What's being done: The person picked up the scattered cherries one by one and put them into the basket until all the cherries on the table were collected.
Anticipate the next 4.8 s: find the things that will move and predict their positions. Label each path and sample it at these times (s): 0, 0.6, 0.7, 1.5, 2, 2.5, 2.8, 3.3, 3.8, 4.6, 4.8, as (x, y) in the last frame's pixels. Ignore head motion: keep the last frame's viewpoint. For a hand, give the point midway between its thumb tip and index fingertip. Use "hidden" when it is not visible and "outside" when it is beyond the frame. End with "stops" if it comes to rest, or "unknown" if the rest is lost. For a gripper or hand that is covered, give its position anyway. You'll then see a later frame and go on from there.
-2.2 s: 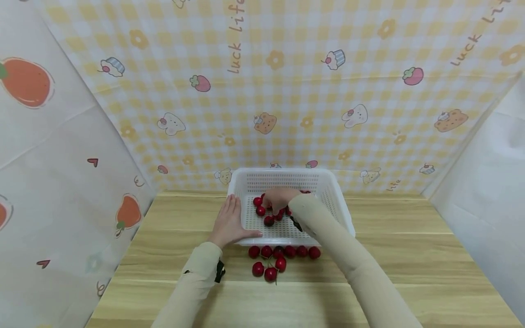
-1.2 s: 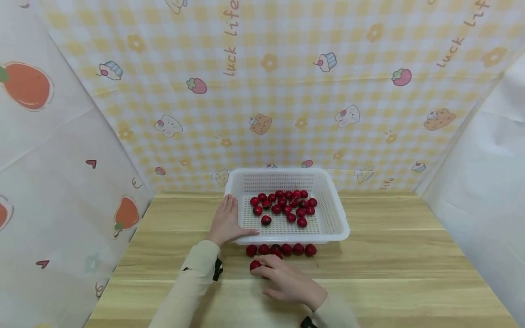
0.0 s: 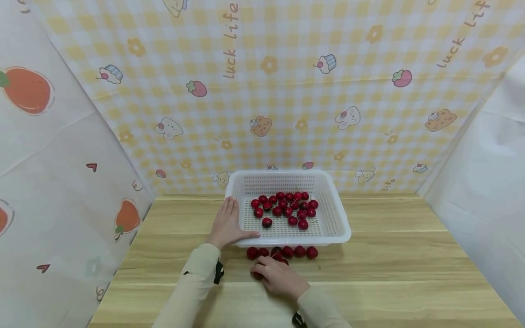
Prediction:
red cherry: (258, 273) (260, 272) (261, 271) (275, 264) (290, 238) (290, 199) (284, 198) (278, 206) (276, 211) (279, 222) (279, 222)
right hand: (253, 280) (255, 275) (256, 274) (270, 265) (284, 245) (284, 206) (282, 207) (281, 212) (273, 215) (271, 260) (275, 284)

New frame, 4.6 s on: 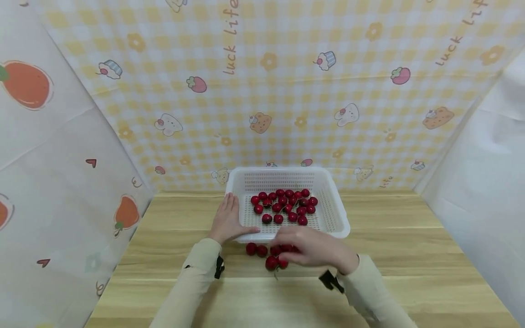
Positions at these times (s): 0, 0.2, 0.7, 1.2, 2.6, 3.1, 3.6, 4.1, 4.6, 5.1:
red cherry: (282, 262) (282, 262) (282, 262) (280, 261) (300, 250) (295, 198) (282, 190) (281, 195) hidden hidden
right hand: (270, 255) (274, 279) (275, 283) (275, 272) (300, 259) (293, 206) (282, 196) (282, 203) (271, 200) (264, 280)

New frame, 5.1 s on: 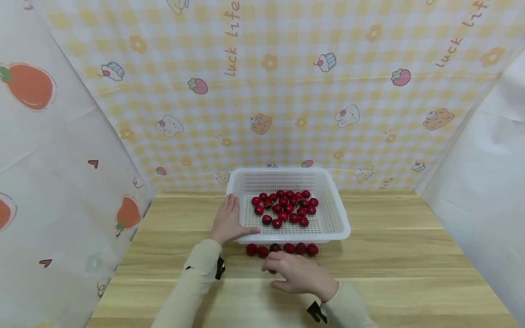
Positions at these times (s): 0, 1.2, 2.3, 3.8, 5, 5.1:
red cherry: (273, 267) (274, 267) (283, 264) (281, 186) (276, 189) (276, 190)
right hand: (264, 281) (271, 277) (281, 271) (278, 190) (274, 197) (274, 196)

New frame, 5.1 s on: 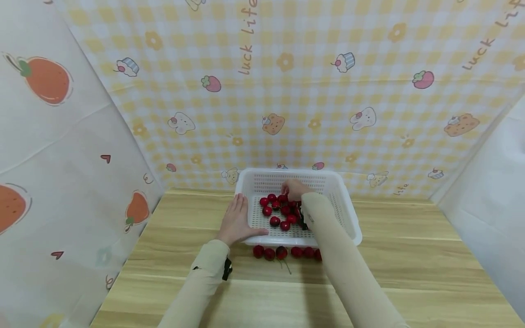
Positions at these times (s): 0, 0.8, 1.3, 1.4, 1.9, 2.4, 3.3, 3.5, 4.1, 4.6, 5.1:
dark red cherry: (281, 252) (281, 252) (281, 252) (281, 252) (282, 254) (283, 264) (289, 245) (286, 216) (268, 191) (263, 196) (262, 199)
right hand: (283, 198) (301, 229) (285, 266) (284, 268) (278, 266) (278, 268) (283, 253) (280, 222) (264, 197) (261, 206) (259, 208)

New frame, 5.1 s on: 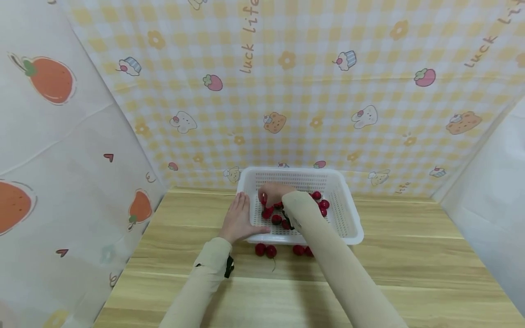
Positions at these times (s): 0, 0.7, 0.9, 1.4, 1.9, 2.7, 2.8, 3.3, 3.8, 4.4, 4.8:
red cherry: (271, 251) (271, 251) (271, 251) (271, 251) (275, 265) (294, 240) (293, 229) (268, 200) (260, 194) (261, 197) hidden
right hand: (261, 206) (256, 256) (260, 280) (266, 266) (271, 271) (285, 248) (285, 237) (264, 208) (256, 200) stops

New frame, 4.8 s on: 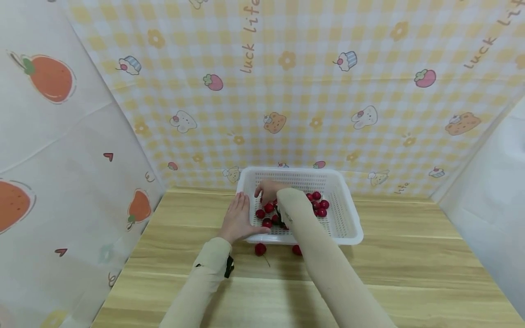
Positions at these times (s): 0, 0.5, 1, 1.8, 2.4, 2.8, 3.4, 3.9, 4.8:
red cherry: (260, 249) (260, 249) (260, 249) (260, 252) (266, 269) (277, 266) (297, 208) (275, 189) (264, 193)
right hand: (256, 202) (256, 206) (265, 271) (253, 268) (262, 276) (269, 273) (289, 214) (271, 195) (259, 201)

